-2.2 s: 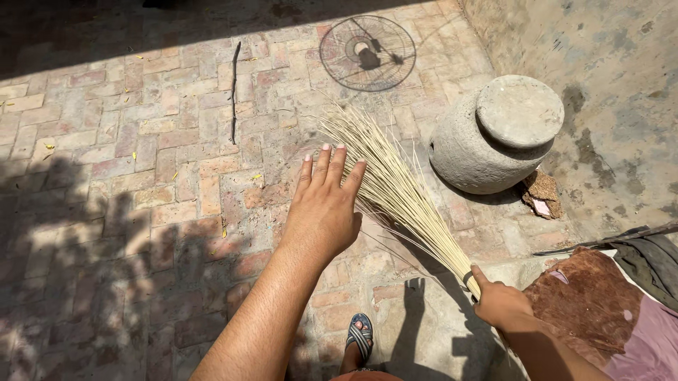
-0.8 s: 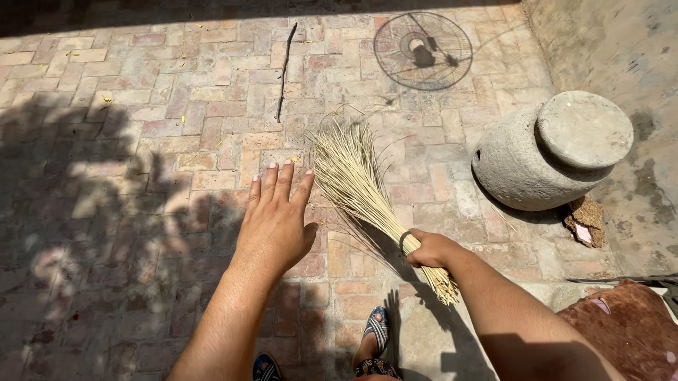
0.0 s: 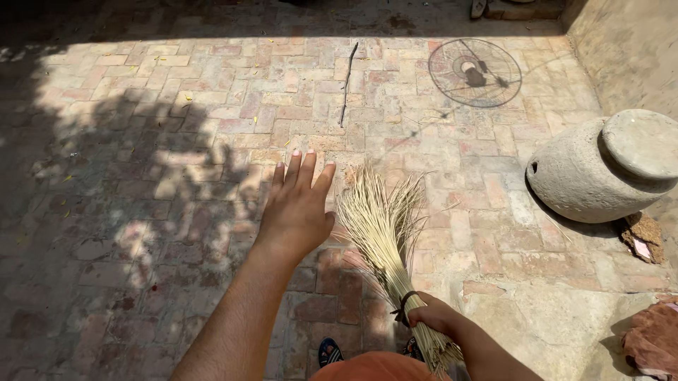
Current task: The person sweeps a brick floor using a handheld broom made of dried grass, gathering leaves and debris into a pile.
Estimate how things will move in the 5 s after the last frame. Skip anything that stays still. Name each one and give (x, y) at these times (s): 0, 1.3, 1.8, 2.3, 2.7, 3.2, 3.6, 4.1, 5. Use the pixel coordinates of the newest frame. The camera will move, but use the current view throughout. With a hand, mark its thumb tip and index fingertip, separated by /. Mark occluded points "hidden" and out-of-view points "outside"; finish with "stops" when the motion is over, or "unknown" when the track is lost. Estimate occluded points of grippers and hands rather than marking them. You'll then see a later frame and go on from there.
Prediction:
dried grass broom: (392, 270) (464, 275) (380, 227) (383, 292) (210, 310) (285, 214) (280, 201) (257, 130) (287, 123)
left hand: (330, 213)/(329, 163) (262, 294)/(266, 235) (224, 295)/(221, 231) (165, 290)/(155, 230) (54, 302)/(45, 241) (77, 215)/(71, 165) (99, 145)/(95, 100) (153, 85)/(149, 44) (225, 22)/outside
right hand: (416, 321)/(410, 310) (480, 271)/(465, 279) (437, 217)/(421, 238) (360, 310)/(354, 318) (220, 356)/(229, 356) (283, 268)/(291, 268) (270, 235)/(279, 241) (274, 175)/(282, 166) (328, 154)/(327, 144)

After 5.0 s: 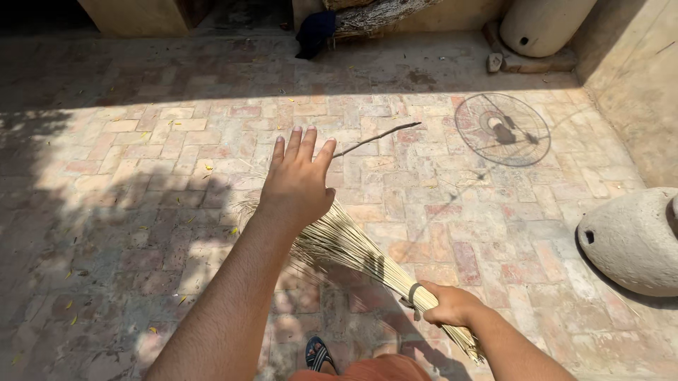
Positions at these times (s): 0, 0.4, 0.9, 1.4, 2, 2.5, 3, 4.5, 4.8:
dried grass broom: (366, 259) (510, 228) (492, 223) (456, 158) (456, 161) (478, 101) (547, 141) (503, 14) outside
left hand: (330, 190)/(329, 139) (412, 163)/(423, 113) (454, 121)/(461, 79) (466, 81)/(475, 43) (441, 40)/(454, 8) (438, 22)/outside (456, 9)/outside outside outside
right hand: (430, 318)/(415, 288) (525, 292)/(521, 272) (517, 270)/(506, 263) (523, 206)/(505, 184) (484, 205)/(481, 192) (524, 146)/(517, 125) (533, 165)/(534, 172) (553, 35)/(540, 27) (556, 7)/outside

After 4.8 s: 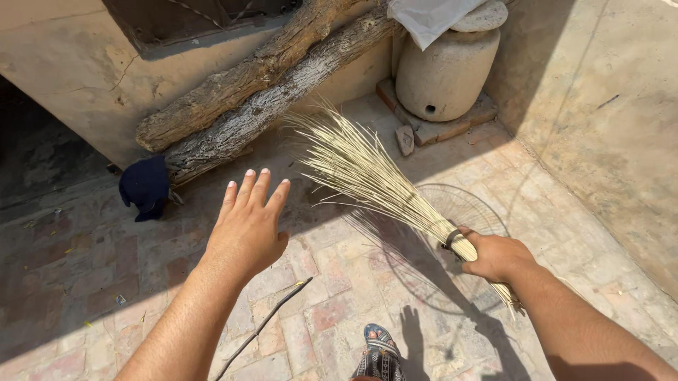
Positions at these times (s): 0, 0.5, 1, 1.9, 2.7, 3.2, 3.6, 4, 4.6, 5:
dried grass broom: (403, 203) (452, 146) (423, 162) (429, 177) (346, 212) (299, 321) (275, 310) (290, 311) (292, 302) (279, 294)
thin dark stick: (261, 327) (261, 327) (261, 327) (261, 327) (261, 327) (261, 327) (261, 327) outside (273, 353) (357, 296)
left hand: (282, 234)/(284, 180) (314, 159)/(302, 107) (315, 145)/(302, 97) (287, 161)/(265, 116) (252, 174)/(227, 125) (254, 263)/(233, 224) outside/(246, 370) outside (323, 349)/(324, 346) (338, 339)/(341, 325)
right hand: (470, 272)/(459, 229) (479, 195)/(484, 182) (469, 216)/(472, 191) (483, 224)/(474, 197) (421, 275)/(408, 245) (381, 357)/(357, 324) (375, 341)/(347, 306) (373, 337)/(356, 305) (358, 328)/(347, 297) (351, 312)/(337, 284)

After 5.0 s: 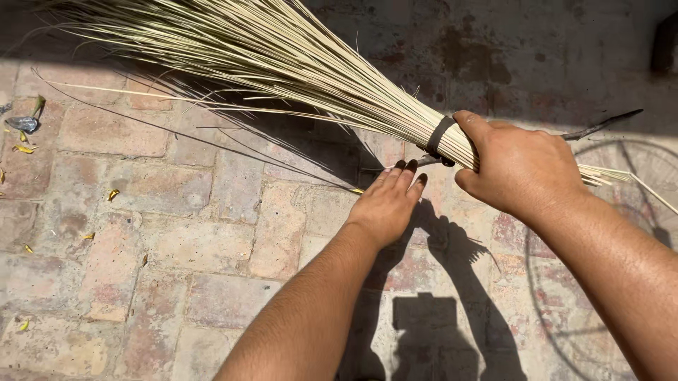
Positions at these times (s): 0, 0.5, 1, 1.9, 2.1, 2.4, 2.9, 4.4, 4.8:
dried grass broom: (344, 85) (421, 134) (287, 164) (460, 269) (475, 353) (227, 380) outside outside outside
thin dark stick: (466, 155) (520, 84) stops
left hand: (404, 201)/(414, 183) (277, 188)/(274, 142) (242, 184)/(244, 102) outside outside outside outside outside outside
right hand: (469, 178)/(464, 116) (514, 317)/(521, 252) outside/(453, 276) outside outside outside outside outside outside

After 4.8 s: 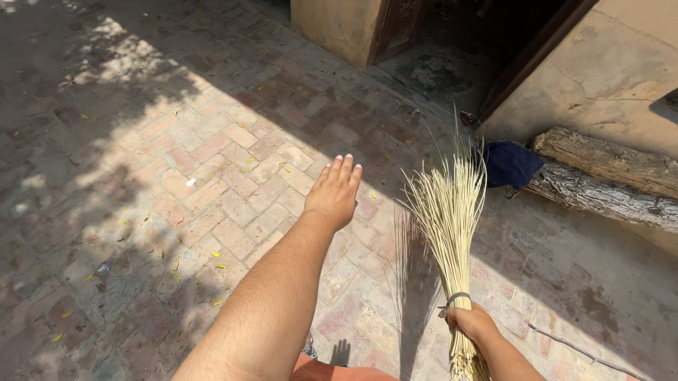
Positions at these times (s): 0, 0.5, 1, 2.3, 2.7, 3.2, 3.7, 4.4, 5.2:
dried grass broom: (453, 259) (353, 196) (454, 170) (488, 70) (539, 36) (523, 38) (530, 19) outside outside
left hand: (347, 194)/(357, 165) (329, 119)/(340, 97) (345, 68)/(351, 39) outside outside outside outside outside outside
right hand: (449, 319)/(451, 315) (402, 258)/(402, 240) (448, 208)/(453, 214) (549, 90)/(538, 81) (571, 65)/(572, 57) (608, 45)/(587, 39) (562, 37)/(557, 38) outside outside

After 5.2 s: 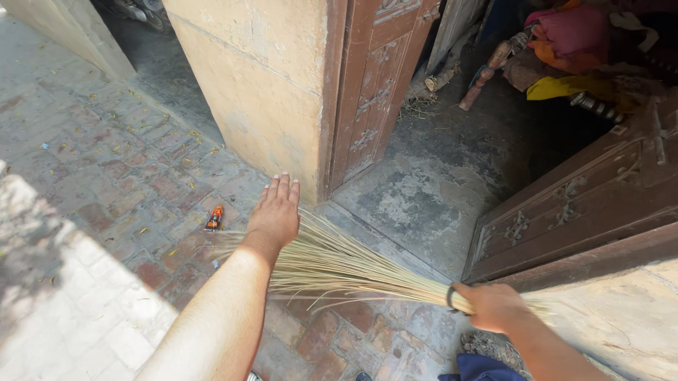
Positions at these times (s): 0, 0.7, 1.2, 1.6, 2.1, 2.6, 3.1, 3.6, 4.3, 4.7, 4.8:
dried grass broom: (381, 279) (325, 281) (344, 235) (342, 280) (263, 356) outside outside outside hidden hidden hidden
orange and silver wrapper: (215, 218) (215, 218) (168, 192) (24, 325) stops
left hand: (295, 214)/(295, 179) (231, 214)/(228, 185) (230, 268)/(207, 237) (231, 343)/(198, 314) outside outside unknown
right hand: (480, 319)/(455, 283) (374, 302)/(370, 297) (423, 273)/(413, 250) (394, 303)/(389, 292) (374, 357)/(347, 336) outside outside outside unknown

